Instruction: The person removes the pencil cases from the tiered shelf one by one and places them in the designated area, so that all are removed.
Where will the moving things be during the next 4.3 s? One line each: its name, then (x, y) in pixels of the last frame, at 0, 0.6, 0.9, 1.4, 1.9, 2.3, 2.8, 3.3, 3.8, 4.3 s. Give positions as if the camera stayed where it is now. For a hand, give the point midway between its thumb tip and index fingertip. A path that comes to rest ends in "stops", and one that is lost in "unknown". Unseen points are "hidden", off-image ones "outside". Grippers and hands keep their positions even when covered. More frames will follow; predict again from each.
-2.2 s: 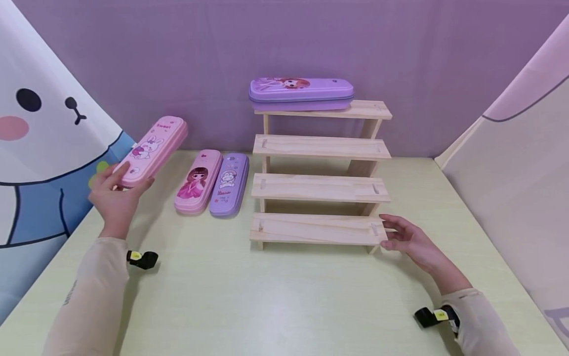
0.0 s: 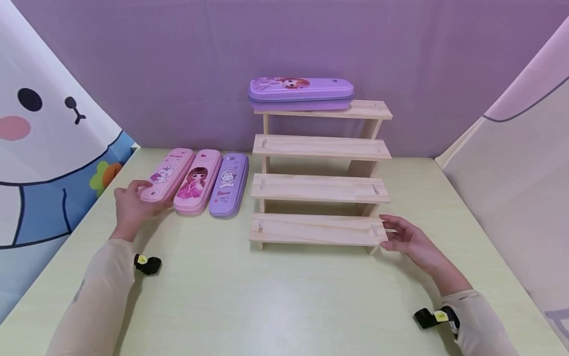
left hand: (158, 191) (159, 194) (159, 192) (153, 179) (150, 153) (163, 143) (185, 130) (207, 113) (223, 96) (243, 81)

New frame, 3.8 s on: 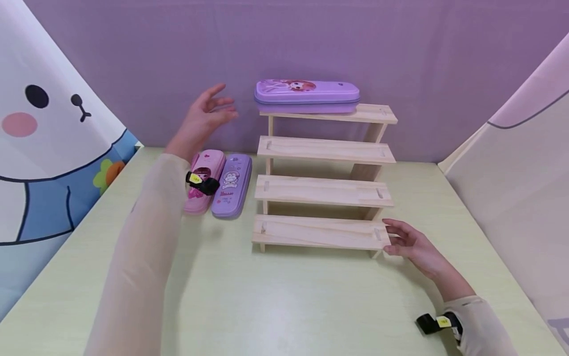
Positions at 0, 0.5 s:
left hand: (229, 97) (249, 82)

